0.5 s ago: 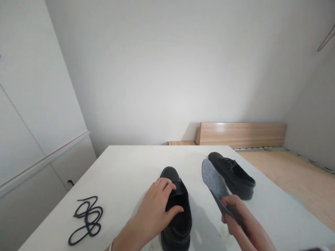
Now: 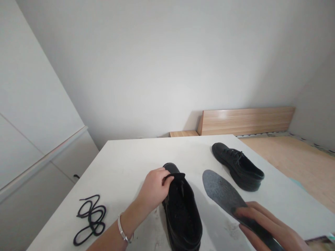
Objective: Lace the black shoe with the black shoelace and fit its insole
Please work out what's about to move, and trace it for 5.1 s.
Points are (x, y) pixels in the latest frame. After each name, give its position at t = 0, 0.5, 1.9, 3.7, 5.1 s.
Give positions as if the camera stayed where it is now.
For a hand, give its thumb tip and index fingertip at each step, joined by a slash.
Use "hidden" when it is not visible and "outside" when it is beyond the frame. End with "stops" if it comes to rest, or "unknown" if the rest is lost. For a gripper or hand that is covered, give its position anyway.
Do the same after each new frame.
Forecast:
black leather shoe: (181, 206) (180, 200) (178, 194) (179, 202) (179, 202)
black shoelace: (91, 219) (91, 219) (91, 219) (91, 217) (164, 188)
left hand: (172, 177)/(171, 187) (168, 177)/(172, 175) (166, 177)/(171, 172) (86, 202)/(88, 201) (35, 144)/(34, 145)

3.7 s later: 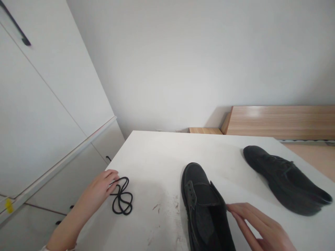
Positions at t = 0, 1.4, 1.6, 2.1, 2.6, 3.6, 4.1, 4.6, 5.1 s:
black shoelace: (121, 196) (201, 192) (197, 161) (201, 178) (200, 178) (204, 180) (213, 180) (211, 185) (211, 182)
left hand: (117, 182)/(119, 182) (84, 129)/(84, 129) (91, 134)/(87, 138) (180, 173)/(181, 169) (187, 184)/(191, 187) (191, 185)/(195, 190) (214, 179)/(216, 183) (206, 172)/(203, 168) (195, 165)/(195, 166)
right hand: (238, 218)/(227, 211) outside outside (227, 180)/(224, 181) (214, 183)/(212, 187) (217, 187)/(208, 189) (216, 182)/(215, 181) (216, 183)/(213, 186) (243, 183)/(235, 185)

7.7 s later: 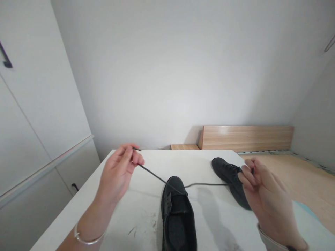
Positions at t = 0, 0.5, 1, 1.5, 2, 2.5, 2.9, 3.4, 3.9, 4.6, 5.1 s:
black shoelace: (181, 190) (178, 192) (178, 193) (178, 194) (179, 194) (186, 191) (188, 190) (193, 189) (192, 177) (179, 194) (179, 195)
left hand: (135, 146)/(138, 148) (131, 179)/(130, 178) (164, 196)/(164, 199) (166, 198)/(167, 200) (170, 202)/(171, 196) (168, 199)/(176, 202) (172, 194)/(178, 199) (193, 175)/(197, 179) (191, 173)/(190, 162) (145, 184)/(147, 186) (162, 202)/(168, 205)
right hand: (252, 158)/(253, 168) (231, 191)/(231, 189) (192, 198)/(188, 200) (191, 196)/(188, 201) (190, 197)/(187, 197) (194, 207)/(182, 202) (186, 194)/(178, 197) (202, 176)/(203, 179) (193, 172)/(192, 172) (214, 193)/(213, 193) (193, 202)/(191, 207)

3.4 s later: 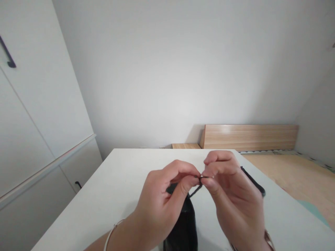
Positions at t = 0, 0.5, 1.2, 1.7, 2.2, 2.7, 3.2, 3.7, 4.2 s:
black shoelace: (196, 189) (194, 177) (181, 193) (181, 195) (181, 194) (180, 195) (182, 197) (188, 199) (183, 197)
left hand: (195, 175)/(199, 179) (193, 172)/(192, 162) (146, 184)/(149, 185) (164, 201)/(170, 204) (167, 200)/(172, 204) (169, 205)/(176, 204) (174, 180)/(178, 186) (190, 187)/(192, 189) (181, 181)/(183, 175)
right hand: (205, 176)/(206, 179) (195, 171)/(194, 172) (216, 193)/(215, 193) (195, 201)/(193, 207) (194, 200)/(191, 207) (194, 208)/(183, 203) (197, 190)/(194, 194) (191, 188)/(188, 189) (196, 182)/(191, 179)

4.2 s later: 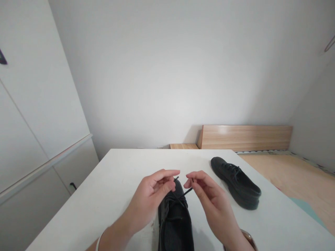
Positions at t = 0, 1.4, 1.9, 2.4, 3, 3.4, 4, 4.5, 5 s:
black shoelace: (180, 197) (177, 204) (176, 203) (178, 203) (181, 210) (177, 209) (180, 203) (179, 206) (182, 213)
left hand: (178, 182)/(180, 175) (167, 215)/(172, 216) (164, 216)/(173, 220) (189, 204)/(187, 204) (179, 217)/(188, 218) (159, 211)/(159, 219) (184, 205)/(183, 201) (185, 216)/(184, 221) (189, 216)/(188, 223)
right hand: (192, 182)/(187, 179) (190, 213)/(184, 216) (190, 215)/(180, 218) (181, 193)/(180, 200) (179, 204)/(175, 209) (199, 197)/(197, 202) (181, 203)/(180, 205) (184, 202)/(181, 204) (182, 205)/(177, 205)

